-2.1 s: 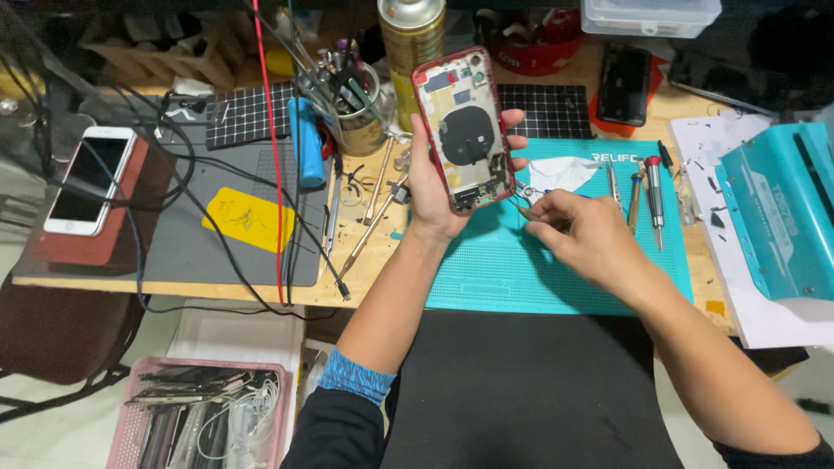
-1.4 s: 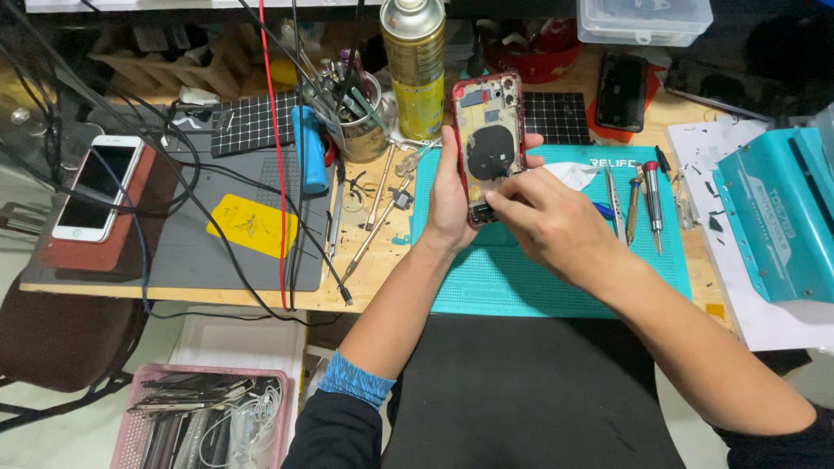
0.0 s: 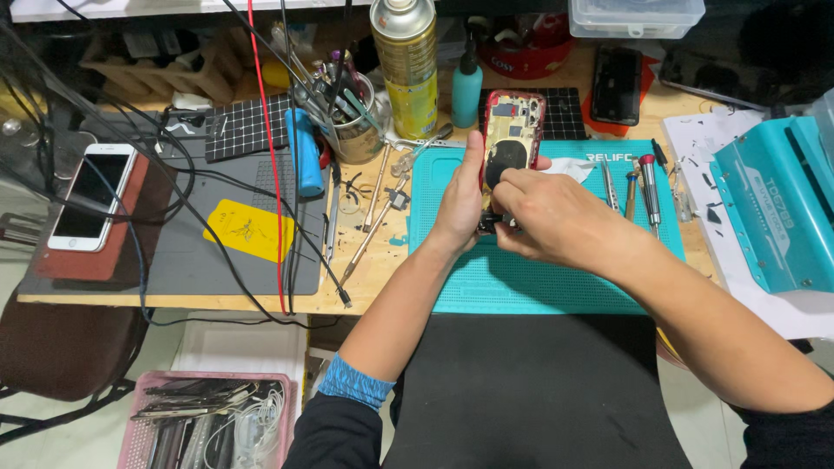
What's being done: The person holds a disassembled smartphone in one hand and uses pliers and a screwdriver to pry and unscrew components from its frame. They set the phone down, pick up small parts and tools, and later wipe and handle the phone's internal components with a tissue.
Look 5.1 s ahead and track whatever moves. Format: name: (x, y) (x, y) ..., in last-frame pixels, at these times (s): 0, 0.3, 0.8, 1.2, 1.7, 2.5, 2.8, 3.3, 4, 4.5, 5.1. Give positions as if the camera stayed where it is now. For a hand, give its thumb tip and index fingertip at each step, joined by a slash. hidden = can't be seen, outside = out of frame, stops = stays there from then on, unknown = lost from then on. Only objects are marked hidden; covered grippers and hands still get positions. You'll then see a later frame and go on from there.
red smartphone housing: (511, 155) (490, 149) (487, 150) (497, 150) (508, 154) (486, 149) (488, 151) (495, 155) (512, 158) (516, 161) (486, 147)
left hand: (468, 133)/(534, 147) (444, 127)/(514, 126) (443, 128)/(510, 126) (459, 128)/(518, 138) (472, 131)/(518, 145) (438, 124)/(496, 114) (439, 125)/(503, 118) (452, 131)/(511, 131) (475, 134)/(522, 145) (480, 137)/(525, 153) (435, 121)/(505, 111)
right hand: (502, 233)/(511, 211) (499, 225)/(488, 196) (497, 223)/(491, 204) (497, 226)/(506, 205) (504, 230)/(503, 206) (541, 197)/(506, 174) (518, 217)/(497, 190) (501, 225)/(495, 205) (505, 236)/(515, 212) (506, 238)/(510, 215) (551, 176)/(522, 154)

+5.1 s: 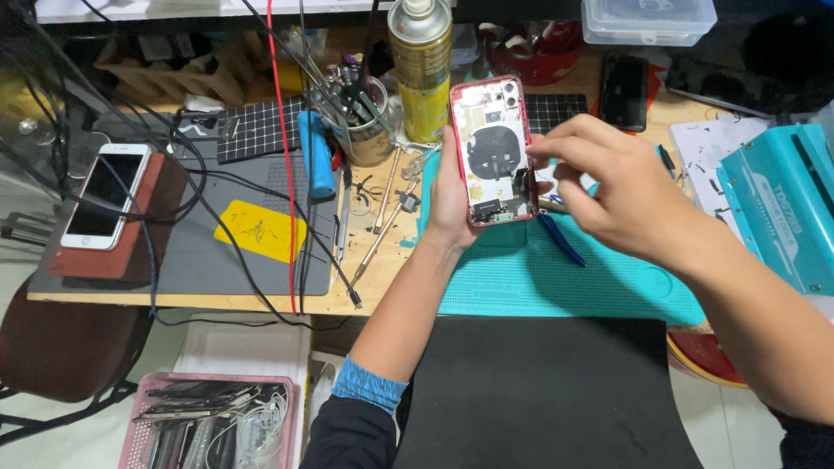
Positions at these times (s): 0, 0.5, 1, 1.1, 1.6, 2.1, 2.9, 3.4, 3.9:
red smartphone housing: (494, 151) (497, 151) (504, 156) (508, 160) (508, 161) (507, 153) (450, 152) (422, 154) (408, 155)
small teal squeeze bottle: (478, 70) (478, 70) (478, 70) (478, 70) (478, 70) (478, 70) (478, 70) (478, 70) (479, 95)
black charging port flex cable: (512, 203) (512, 206) (513, 215) (513, 218) (507, 216) (505, 212) (462, 213) (448, 200) (437, 200)
left hand: (444, 125)/(513, 116) (447, 122)/(523, 115) (455, 131)/(530, 130) (460, 133)/(528, 136) (466, 136)/(534, 140) (473, 131)/(532, 136) (399, 134)/(471, 126) (377, 139)/(444, 122) (350, 141)/(425, 118)
right hand: (561, 180)/(532, 158) (565, 196)/(542, 176) (535, 205)/(533, 176) (536, 205)/(541, 185) (521, 214)/(522, 190) (519, 214)/(518, 205) (485, 208)/(480, 200) (480, 152)/(479, 115) (433, 84)/(466, 59)

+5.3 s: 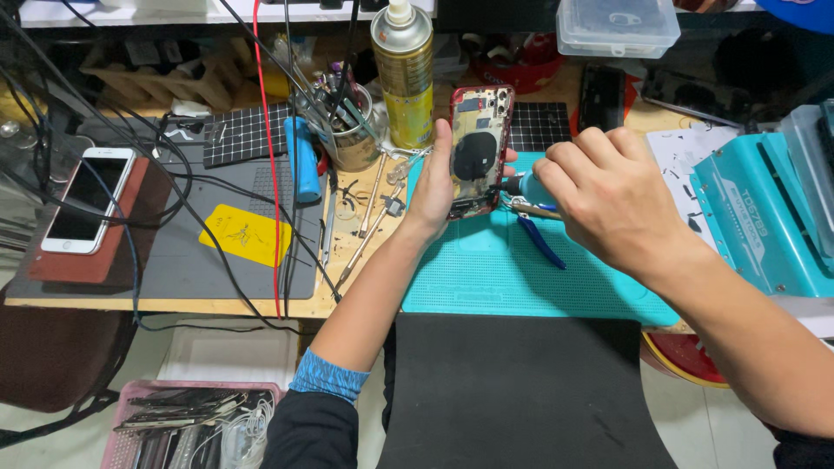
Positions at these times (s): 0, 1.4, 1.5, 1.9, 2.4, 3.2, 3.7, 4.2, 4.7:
red smartphone housing: (476, 152) (444, 144) (467, 137) (508, 139) (506, 139) (504, 140) (511, 153) (516, 160) (530, 176)
small teal squeeze bottle: (537, 189) hidden hidden (450, 101) stops
thin flat metal pry tool: hidden hidden hidden hidden hidden hidden (637, 145) (602, 202) (590, 223)
black charging port flex cable: (480, 202) (459, 195) (478, 191) (512, 194) (510, 193) (514, 197) (513, 206) (513, 211) (515, 219)
left hand: (437, 121)/(501, 133) (407, 128)/(464, 115) (430, 117)/(491, 112) (475, 115)/(530, 122) (473, 115)/(529, 120) (459, 118)/(533, 118) (466, 131)/(543, 139) (465, 142)/(545, 143) (479, 164)/(537, 174)
right hand: (565, 184)/(548, 167) (555, 135)/(569, 114) (608, 152)/(613, 136) (634, 183)/(641, 176) (615, 207)/(630, 199) (626, 213)/(641, 199) (623, 160)/(621, 154) (585, 209)/(589, 205) (577, 226)/(583, 221)

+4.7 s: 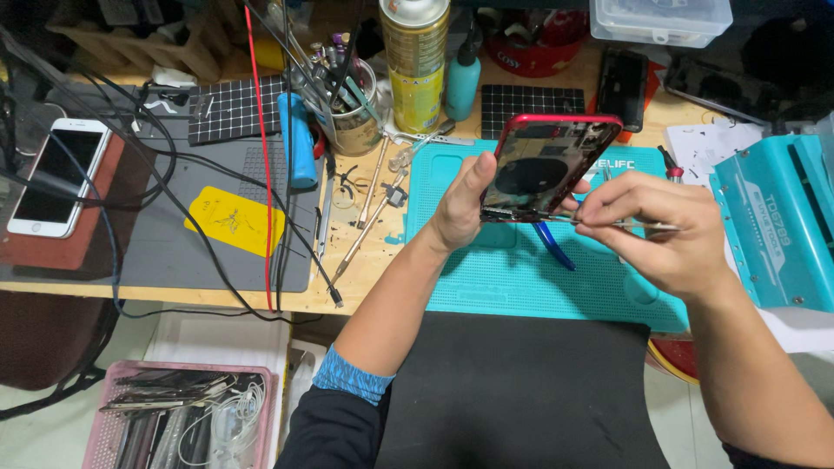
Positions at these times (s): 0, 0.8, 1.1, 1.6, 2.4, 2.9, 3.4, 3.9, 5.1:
red smartphone housing: (541, 169) (510, 144) (509, 146) (494, 139) (497, 137) (512, 137) (517, 142) (508, 140) (527, 163)
thin flat metal pry tool: (602, 223) (575, 238) (568, 243) (561, 238) (550, 229) (561, 221) (556, 204) (536, 215) (556, 231)
black charging port flex cable: (523, 215) (506, 205) (504, 204) (500, 198) (501, 195) (510, 201) (504, 205) (495, 201) (504, 223)
left hand: (488, 155)/(547, 167) (466, 119)/(539, 131) (469, 117)/(536, 133) (453, 108)/(522, 123) (457, 107)/(523, 119) (466, 106)/(540, 115) (476, 109)/(545, 125) (470, 109)/(530, 123) (489, 132)/(552, 153)
right hand: (587, 225)/(594, 221) (556, 239)/(558, 232) (546, 242)/(556, 237) (545, 239)/(553, 236) (539, 232)/(547, 228) (539, 224)/(544, 218) (537, 212)/(542, 208) (520, 216)/(527, 210) (522, 239)/(524, 230)

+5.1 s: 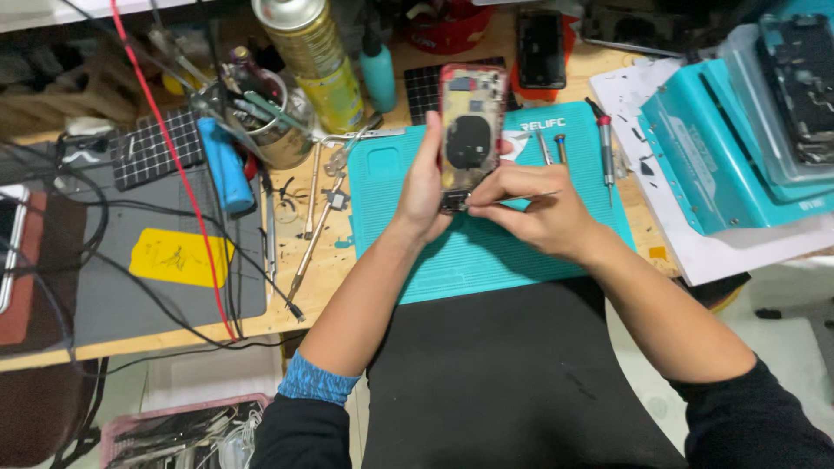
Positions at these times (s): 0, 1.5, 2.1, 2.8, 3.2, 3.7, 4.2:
red smartphone housing: (469, 138) (454, 123) (478, 132) (465, 132) (464, 132) (463, 132) (453, 126)
thin flat metal pry tool: (508, 199) (583, 152) (520, 155) (489, 140) (491, 141) (501, 135) (527, 159)
black charging port flex cable: (460, 202) (473, 179) (472, 182) (466, 194) (465, 194) (467, 191) (464, 184)
left hand: (425, 115)/(491, 124) (405, 103)/(482, 96) (435, 123)/(488, 131) (427, 99)/(494, 116) (425, 99)/(492, 117) (422, 99)/(490, 117) (406, 98)/(481, 107)
right hand: (478, 214)/(478, 205) (534, 158)/(526, 152) (513, 160)/(505, 156) (484, 148)/(487, 146) (485, 149)/(488, 144) (490, 143)/(496, 140) (518, 165)/(515, 159)

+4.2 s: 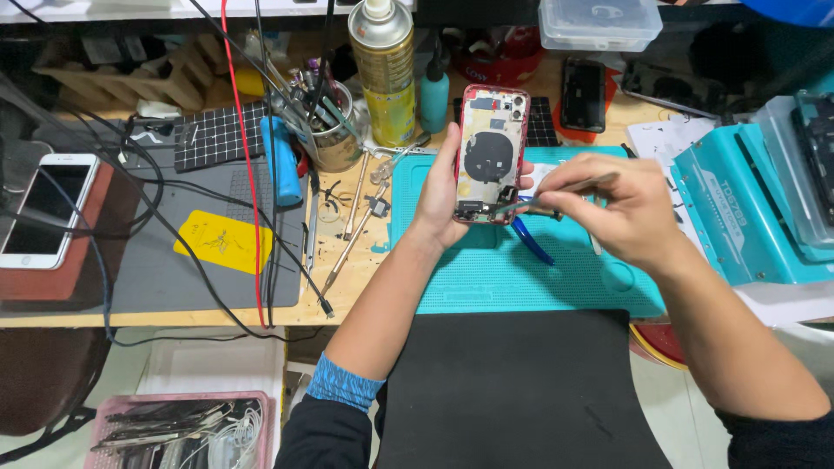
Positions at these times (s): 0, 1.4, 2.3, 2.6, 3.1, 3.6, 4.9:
red smartphone housing: (490, 155) (489, 153) (467, 151) (487, 157) (455, 149) (478, 148) (474, 137)
thin flat metal pry tool: (560, 193) (543, 200) (502, 230) (525, 208) (497, 240) (532, 136) (517, 165)
black charging port flex cable: (493, 210) (491, 208) (477, 201) (486, 211) (468, 196) (481, 201) (483, 199)
left hand: (450, 124)/(519, 140) (449, 121)/(513, 133) (426, 125)/(490, 131) (451, 128)/(508, 143) (412, 126)/(472, 124) (438, 121)/(501, 131) (433, 123)/(496, 120)
right hand: (551, 197)/(549, 191) (535, 201)/(528, 196) (509, 242)/(505, 231) (521, 215)/(515, 209) (506, 248)/(491, 233) (540, 163)/(525, 149) (492, 189)/(514, 207)

